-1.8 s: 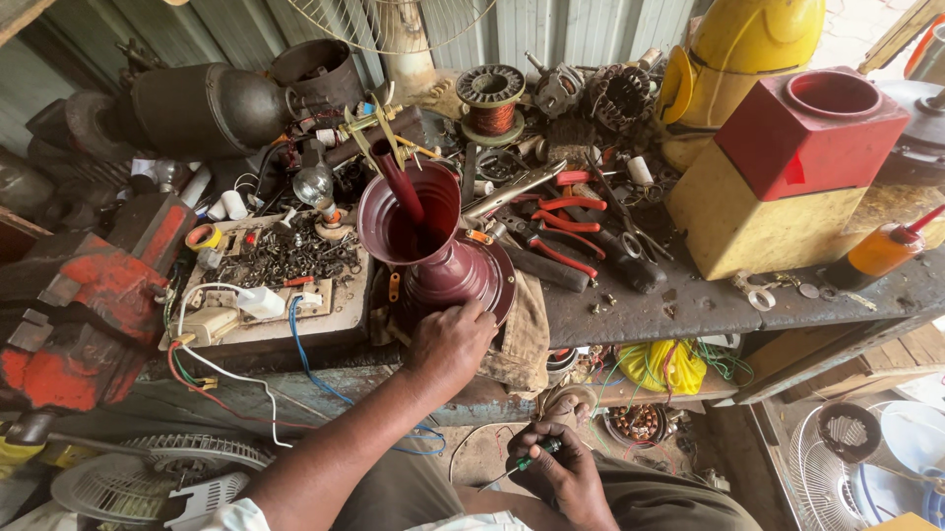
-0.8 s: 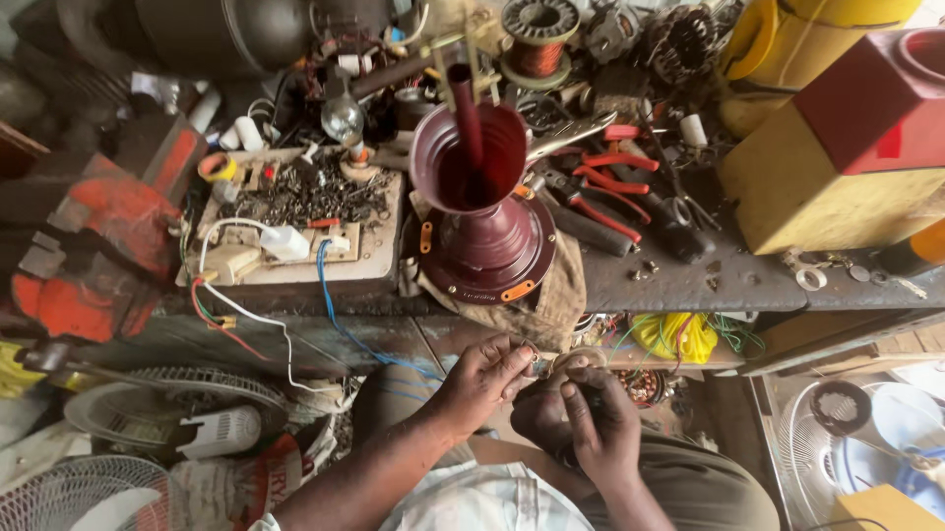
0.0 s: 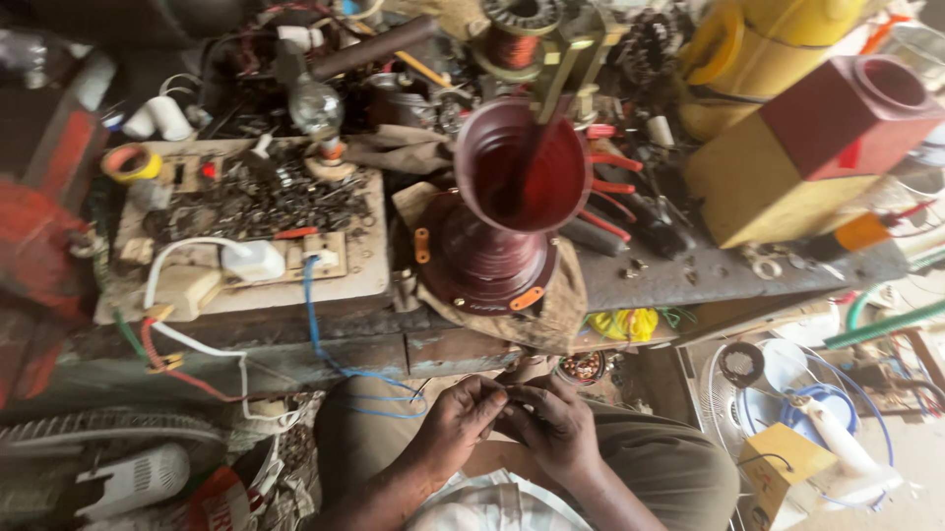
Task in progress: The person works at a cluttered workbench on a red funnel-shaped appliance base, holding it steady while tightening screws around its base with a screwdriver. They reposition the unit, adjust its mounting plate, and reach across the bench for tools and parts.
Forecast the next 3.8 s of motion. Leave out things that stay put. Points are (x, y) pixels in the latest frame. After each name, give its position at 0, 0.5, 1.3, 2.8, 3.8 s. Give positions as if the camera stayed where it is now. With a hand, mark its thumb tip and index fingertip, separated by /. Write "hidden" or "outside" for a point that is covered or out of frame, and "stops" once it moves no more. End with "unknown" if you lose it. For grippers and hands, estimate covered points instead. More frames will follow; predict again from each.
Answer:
green-handled screwdriver: (509, 404) (494, 411) (491, 410) hidden hidden
left hand: (503, 392)/(510, 399) (488, 401)/(499, 407) (485, 409)/(503, 404) (477, 310)/(449, 261) unknown
right hand: (511, 412)/(512, 391) (493, 421)/(497, 403) (487, 423)/(490, 400) (565, 236)/(569, 224) (558, 236)/(560, 230)

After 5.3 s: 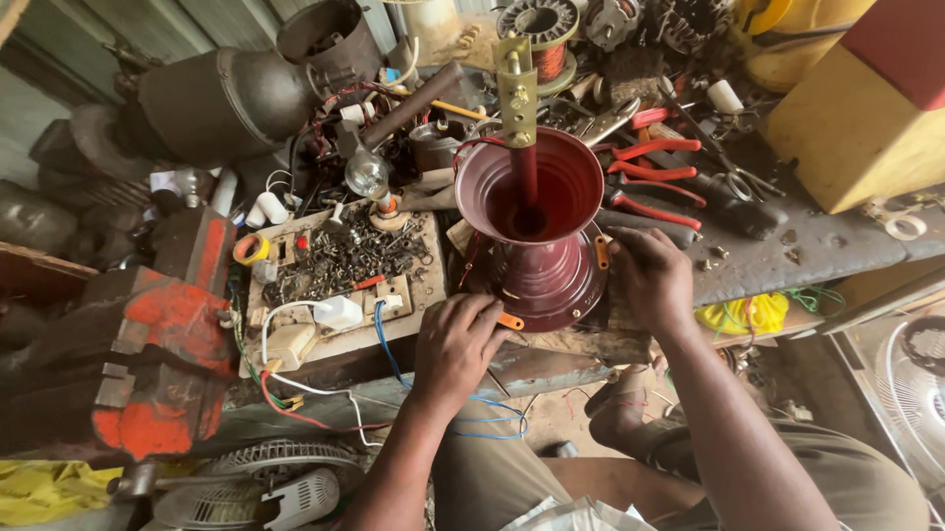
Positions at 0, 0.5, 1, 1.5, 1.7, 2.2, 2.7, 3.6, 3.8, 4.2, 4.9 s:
maroon funnel-shaped fan motor assembly: (533, 236) (532, 238) (540, 233) (545, 235) (532, 242) (517, 238) (521, 228) (529, 224) (534, 227) (551, 224) (539, 224)
left hand: (506, 332)/(499, 302) (568, 335)/(553, 321) (528, 336)/(509, 309) (515, 338)/(470, 253) (518, 338)/(467, 256) (587, 391)/(542, 335) (641, 331)/(620, 292) (492, 339)/(464, 260) (526, 346)/(470, 260) (578, 335)/(498, 284) (537, 306)/(512, 208)

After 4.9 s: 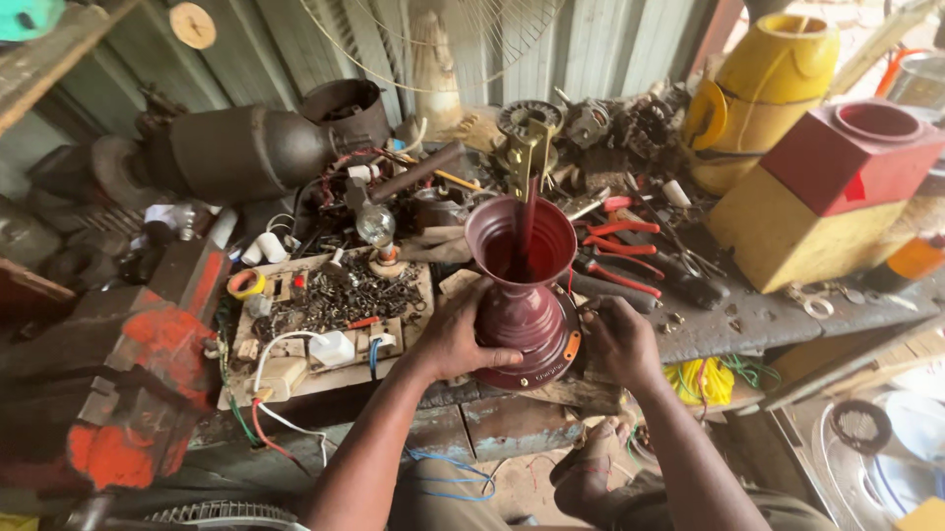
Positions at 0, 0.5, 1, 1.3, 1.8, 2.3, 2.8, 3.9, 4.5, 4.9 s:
maroon funnel-shaped fan motor assembly: (521, 288) (517, 291) (524, 295) (528, 288) (546, 286) (563, 287) (563, 286) (555, 291) (552, 290) (540, 294)
left hand: (519, 360)/(501, 270) (538, 373)/(477, 307) (526, 371)/(481, 288) (528, 368)/(482, 288) (536, 367)/(486, 288) (542, 369)/(487, 291) (544, 370)/(487, 290) (538, 369)/(486, 289) (537, 368)/(485, 290) (524, 370)/(489, 280)
right hand: (583, 314)/(584, 308) (585, 318)/(590, 312) (586, 323)/(586, 314) (591, 313)/(587, 300) (597, 304)/(598, 291) (591, 305)/(589, 294) stops

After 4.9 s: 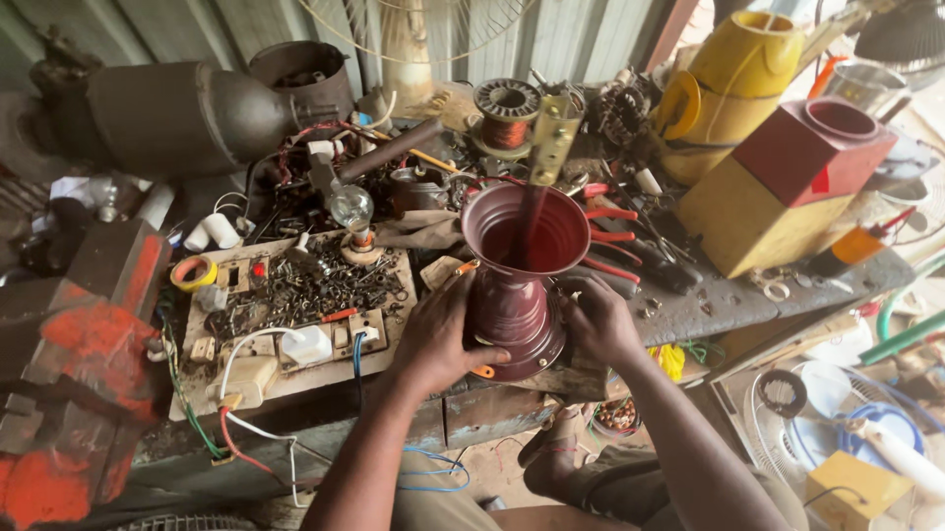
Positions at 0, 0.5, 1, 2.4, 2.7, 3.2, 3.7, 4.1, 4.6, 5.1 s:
green-handled screwdriver: hidden hidden hidden (599, 283) (598, 283) (589, 283) (585, 290) (589, 288) (588, 300) (589, 290)
left hand: (506, 358)/(468, 266) (487, 354)/(468, 262) stops
right hand: (566, 298)/(561, 280) (614, 272)/(617, 258) (580, 298)/(590, 273) (595, 293)/(619, 241) (597, 295)/(619, 240) (580, 290)/(591, 241) (599, 273)/(600, 240) (607, 268)/(605, 236) (593, 276)/(604, 243) (603, 268)/(603, 236)

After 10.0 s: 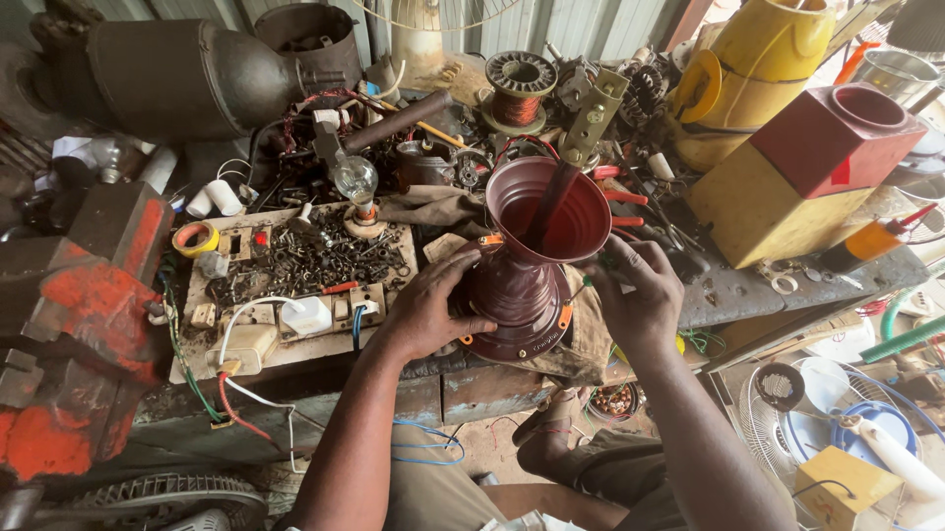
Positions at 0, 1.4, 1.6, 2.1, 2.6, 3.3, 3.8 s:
maroon funnel-shaped fan motor assembly: (529, 263) (530, 264) (528, 264) (528, 264) (526, 264) (502, 274) (485, 275)
green-handled screwdriver: (586, 282) (589, 281) (588, 282) (587, 284) (585, 290) (568, 278) (558, 271)
left hand: (491, 328)/(475, 247) (492, 331)/(475, 249) (491, 329)/(475, 248) (492, 329)/(476, 248) (491, 330)/(474, 249) (480, 329)/(468, 255) (474, 336)/(466, 266)
right hand: (596, 263)/(604, 230) (599, 265)/(613, 226) (593, 264)/(608, 238) (587, 265)/(609, 229) (590, 280)/(605, 232) (573, 288)/(579, 273) (567, 290)/(576, 279)

